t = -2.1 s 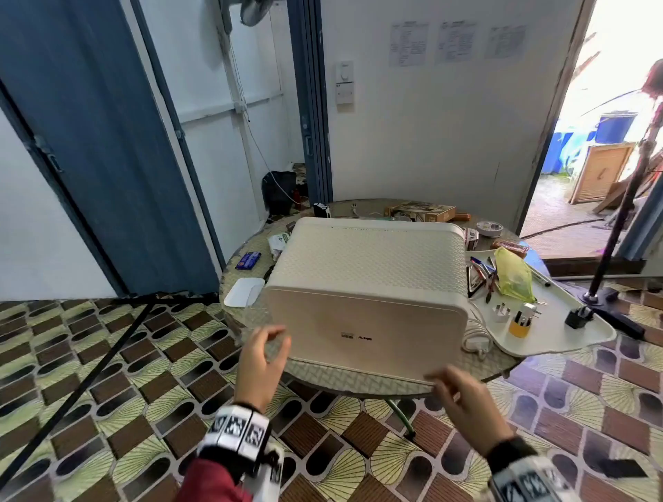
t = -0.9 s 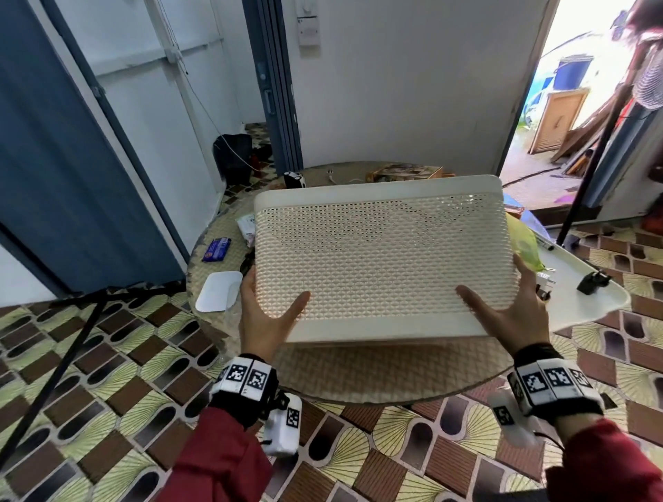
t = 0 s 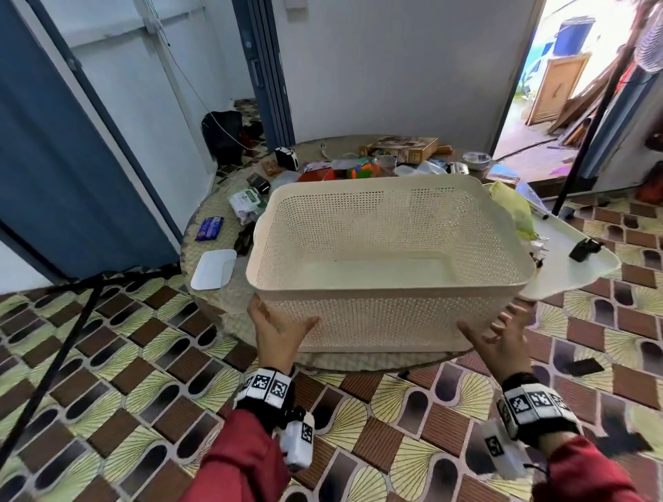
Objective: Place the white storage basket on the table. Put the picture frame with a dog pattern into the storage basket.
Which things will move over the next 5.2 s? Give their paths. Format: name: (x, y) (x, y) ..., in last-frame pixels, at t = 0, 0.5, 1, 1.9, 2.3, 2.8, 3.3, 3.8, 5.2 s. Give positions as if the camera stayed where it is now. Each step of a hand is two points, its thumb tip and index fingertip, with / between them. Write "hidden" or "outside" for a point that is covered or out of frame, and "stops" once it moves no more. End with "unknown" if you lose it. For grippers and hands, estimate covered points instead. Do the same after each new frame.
white perforated storage basket: (388, 264) (388, 262) (389, 248) (421, 182) stops
left hand: (317, 317)/(259, 290) (308, 287)/(241, 258) (322, 272)/(266, 251) (436, 363)/(433, 336) (551, 357)/(554, 340) (657, 319)/(656, 307) outside (629, 192)/(613, 185) (476, 145)/(470, 140)
right hand: (457, 325)/(498, 304) (468, 284)/(529, 250) (473, 255)/(525, 224) (526, 375)/(538, 353) (643, 411)/(651, 399) outside outside outside (496, 143)/(491, 146)

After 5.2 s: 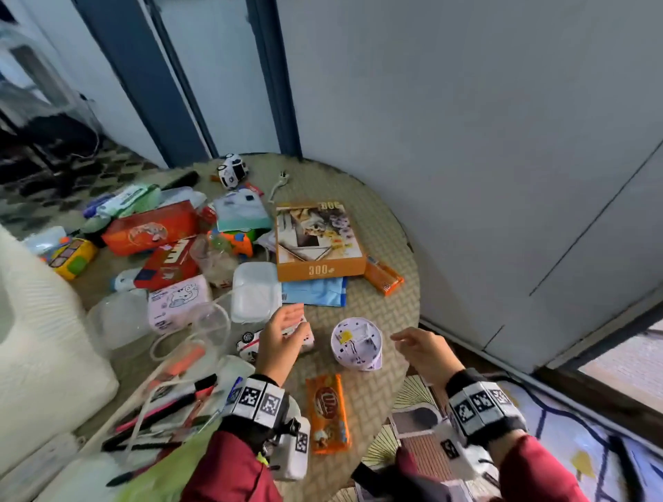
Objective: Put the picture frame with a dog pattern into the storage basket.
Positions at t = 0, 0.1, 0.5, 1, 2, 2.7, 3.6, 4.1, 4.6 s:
orange-edged dog picture frame: (318, 238) (318, 238) (318, 238) (319, 237) (304, 240) (247, 319) outside outside outside
left hand: (308, 325)/(305, 308) (300, 306)/(297, 292) (290, 256)/(279, 250) (293, 248)/(276, 249) (281, 252)/(257, 252) (176, 363)/(175, 356) outside outside unknown
right hand: (399, 347)/(394, 343) (390, 322)/(383, 319) (377, 261)/(373, 258) (351, 243)/(356, 240) (343, 230)/(343, 224) (284, 306)/(290, 298) outside outside outside

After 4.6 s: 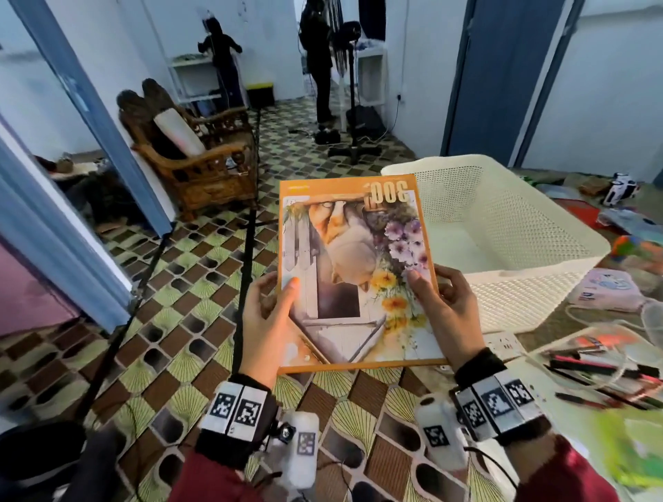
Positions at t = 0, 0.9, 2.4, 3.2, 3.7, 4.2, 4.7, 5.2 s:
orange-edged dog picture frame: (358, 272) (414, 130) (473, 170) (483, 179) (465, 254) (460, 278) (463, 281) (464, 274)
left hand: (294, 286)/(283, 276) (364, 125)/(361, 120) (480, 134)/(496, 139) (480, 151)/(492, 144) (472, 220)/(474, 215) (460, 254)/(463, 247) (461, 259)/(474, 252) (463, 248)/(476, 247)
right hand: (415, 279)/(422, 272) (440, 129)/(461, 125) (493, 171)/(523, 153) (511, 178)/(565, 193) (503, 261)/(532, 294) (494, 290)/(529, 316) (499, 298)/(536, 324) (500, 289)/(539, 305)

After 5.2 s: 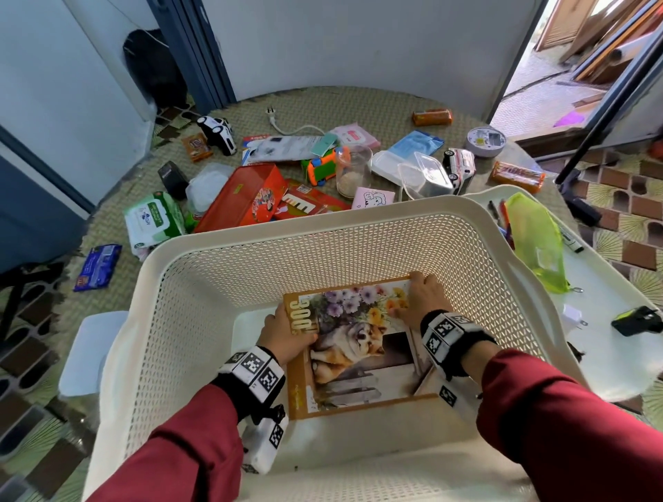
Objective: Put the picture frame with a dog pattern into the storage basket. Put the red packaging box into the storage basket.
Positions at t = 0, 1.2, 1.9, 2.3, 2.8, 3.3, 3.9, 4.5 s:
orange-edged dog picture frame: (360, 347) hidden hidden hidden hidden (262, 306) stops
left hand: (321, 336)/(295, 310) outside outside outside outside (20, 275)/(29, 268) (122, 204)/(130, 199) (236, 175)/(256, 158)
right hand: (391, 308)/(414, 276) outside outside outside (38, 349)/(32, 342) (78, 326)/(83, 317) (150, 260)/(149, 250) (218, 227)/(250, 241)

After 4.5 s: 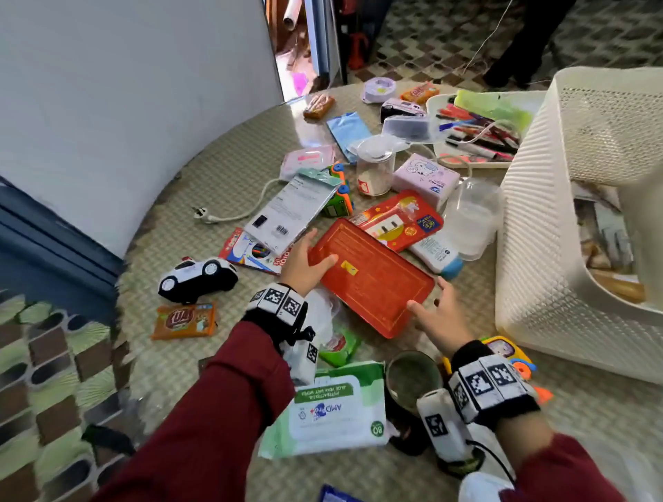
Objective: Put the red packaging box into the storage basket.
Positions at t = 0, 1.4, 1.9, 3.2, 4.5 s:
red tin box base: (371, 275) (389, 340) outside outside outside
left hand: (339, 256)/(316, 232) (298, 332)/(282, 316) outside outside (346, 265)/(338, 253)
right hand: (407, 300)/(435, 275) (473, 361)/(517, 323) outside outside (420, 257)/(420, 248)

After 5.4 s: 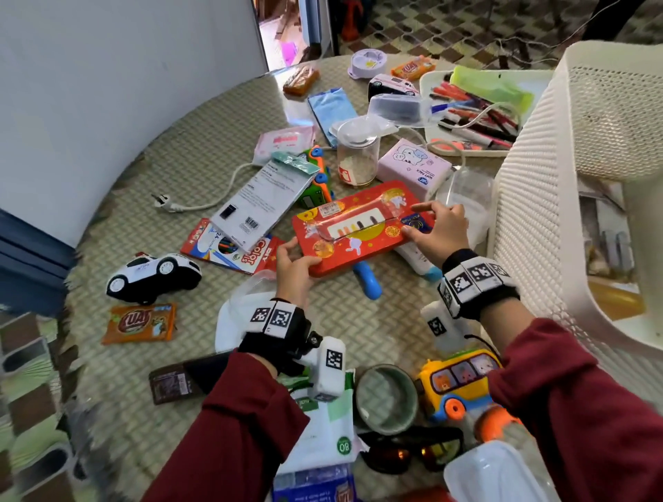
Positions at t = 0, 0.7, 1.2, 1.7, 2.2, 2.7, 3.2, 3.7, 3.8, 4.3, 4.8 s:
red tin lid with piano and rabbit design: (362, 227) (387, 375) outside outside outside outside outside outside outside outside outside
left hand: (320, 261)/(302, 240) (316, 405)/(283, 349) outside outside outside outside outside outside outside outside outside
right hand: (400, 228)/(412, 208) (469, 380)/(489, 313) outside/(525, 462) outside outside/(527, 482) outside/(496, 489) outside outside/(473, 498) outside/(456, 473) outside/(441, 473) outside/(442, 475)

